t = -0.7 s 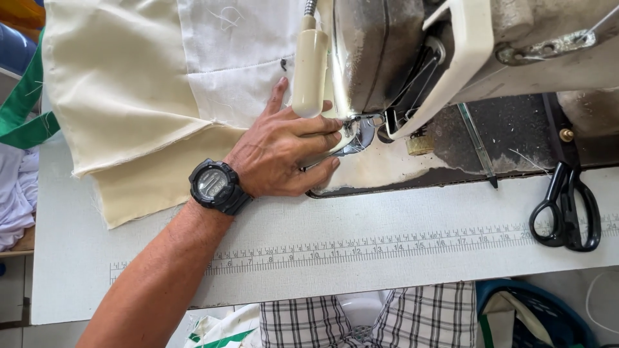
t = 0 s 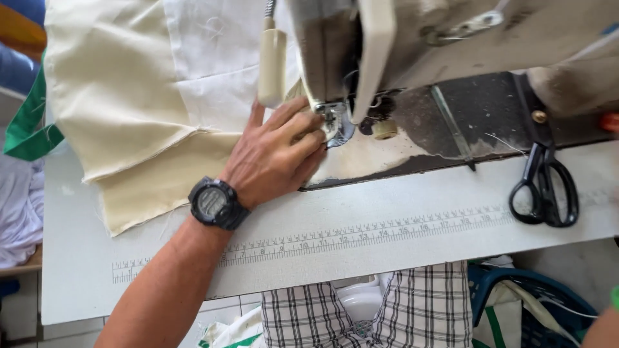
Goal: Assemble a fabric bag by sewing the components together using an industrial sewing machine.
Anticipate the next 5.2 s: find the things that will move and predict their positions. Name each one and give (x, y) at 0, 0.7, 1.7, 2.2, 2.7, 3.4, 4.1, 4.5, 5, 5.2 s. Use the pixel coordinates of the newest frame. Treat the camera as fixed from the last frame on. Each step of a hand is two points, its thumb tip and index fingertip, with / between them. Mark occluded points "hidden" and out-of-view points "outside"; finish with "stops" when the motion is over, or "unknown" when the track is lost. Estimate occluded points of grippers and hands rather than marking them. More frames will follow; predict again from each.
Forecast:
large black-handled scissors: (543, 147) (547, 100) (540, 188) (510, 169) (510, 164) (496, 161) (504, 165) (500, 167) (490, 166) (487, 165)
left hand: (324, 148)/(321, 139) (341, 151)/(328, 147) (342, 146)/(339, 139) (349, 146)/(349, 137) (352, 146)/(350, 138) (351, 143)/(343, 144) (352, 149)/(349, 142) (351, 148)/(347, 142) (353, 148)/(352, 142) (352, 148)/(352, 141)
right hand: (569, 169)/(576, 131) (545, 137)/(550, 79) (401, 158)/(415, 131) (379, 148)/(409, 136) (375, 146)/(417, 150) (369, 144)/(379, 135) (371, 146)/(419, 158) (371, 151)/(410, 153) (364, 148)/(389, 145) (363, 147)/(399, 155)

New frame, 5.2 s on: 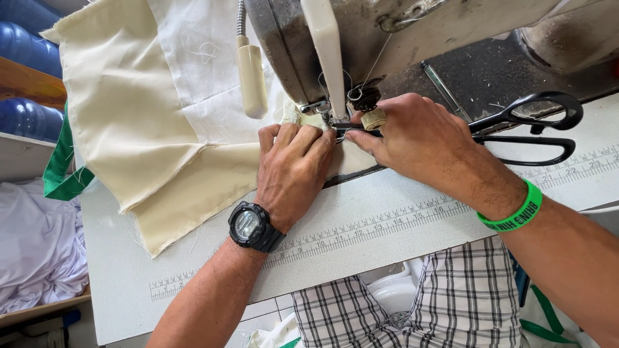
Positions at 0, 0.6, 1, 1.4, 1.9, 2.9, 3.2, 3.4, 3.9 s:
large black-handled scissors: (465, 131) (471, 138) (479, 138) (469, 138) (466, 140) (478, 152) (474, 152) (471, 150) (464, 144)
right hand: (345, 137)/(384, 138) (353, 142)/(387, 130) (359, 146)/(391, 131) (352, 142)/(383, 130) (350, 140)/(381, 134) (360, 134)/(387, 146) (362, 134)/(389, 146) (361, 136)/(382, 146) (354, 130)/(365, 134)

